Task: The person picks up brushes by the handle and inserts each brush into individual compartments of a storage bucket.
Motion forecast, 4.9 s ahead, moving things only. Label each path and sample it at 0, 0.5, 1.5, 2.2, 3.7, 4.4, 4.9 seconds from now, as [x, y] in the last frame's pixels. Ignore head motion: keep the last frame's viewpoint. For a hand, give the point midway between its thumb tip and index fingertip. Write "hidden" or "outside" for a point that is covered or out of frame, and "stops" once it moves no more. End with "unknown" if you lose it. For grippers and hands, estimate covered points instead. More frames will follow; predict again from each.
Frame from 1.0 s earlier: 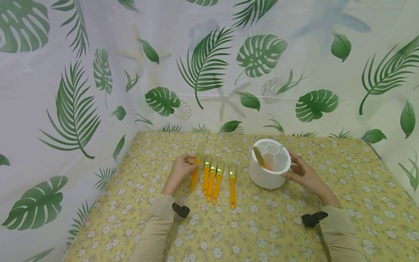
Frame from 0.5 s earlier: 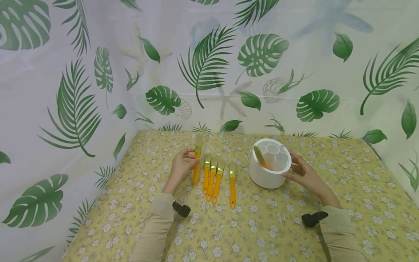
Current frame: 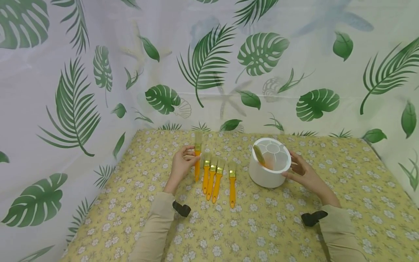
orange-handled paintbrush: [198, 156] [198, 154] [209, 147] [215, 145] [231, 141] [232, 138] [234, 136]
left hand: [206, 150] [206, 149] [216, 144] [222, 142] [235, 139] [237, 136] [239, 134]

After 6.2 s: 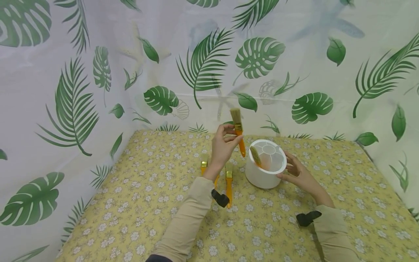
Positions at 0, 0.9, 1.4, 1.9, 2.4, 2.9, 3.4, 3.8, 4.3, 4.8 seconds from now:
orange-handled paintbrush: [239, 132] [246, 129] [250, 130] [253, 132] [252, 132] [249, 132] [251, 134] [253, 138] [260, 147] [260, 147]
left hand: [242, 132] [248, 129] [253, 130] [256, 134] [255, 135] [252, 135] [254, 137] [256, 139] [253, 139] [251, 140]

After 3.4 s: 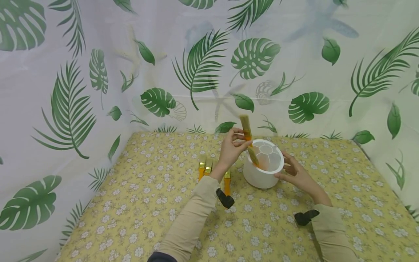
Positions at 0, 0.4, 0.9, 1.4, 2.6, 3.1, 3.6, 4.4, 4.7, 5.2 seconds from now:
orange-handled paintbrush: [247, 134] [250, 138] [256, 148] stops
left hand: [251, 137] [252, 139] [250, 139] [248, 141] [239, 144] [235, 147] [233, 149] [229, 152] [226, 155] [222, 156]

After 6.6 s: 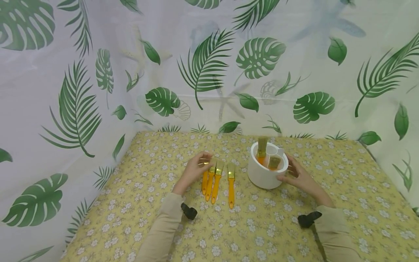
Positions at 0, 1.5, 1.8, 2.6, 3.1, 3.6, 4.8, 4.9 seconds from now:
left hand: [219, 157] [215, 158] [214, 159] [212, 164] [213, 165] stops

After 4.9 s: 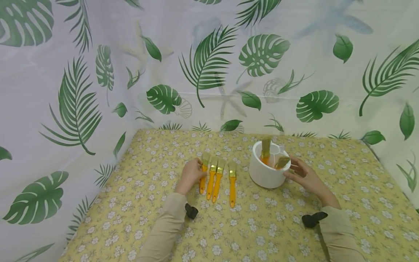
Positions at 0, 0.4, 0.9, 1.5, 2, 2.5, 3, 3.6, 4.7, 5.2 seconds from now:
orange-handled paintbrush: [204, 173] [203, 171] [203, 169] [205, 165] [211, 159] [218, 153] [224, 150] [230, 149] [236, 145] [238, 142]
left hand: [212, 166] [211, 164] [211, 161] [213, 157] [218, 154] [224, 150] [229, 149] [235, 149] [240, 145] [241, 143]

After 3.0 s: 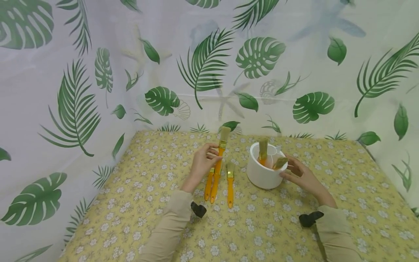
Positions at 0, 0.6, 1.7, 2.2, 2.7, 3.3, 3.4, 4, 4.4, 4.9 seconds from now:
orange-handled paintbrush: [221, 151] [228, 149] [233, 146] [235, 143] [237, 140] [239, 136] [239, 135] [241, 134] [243, 133] [245, 133]
left hand: [226, 150] [232, 150] [238, 146] [239, 144] [240, 141] [242, 138] [242, 138] [245, 136] [247, 136] [249, 136]

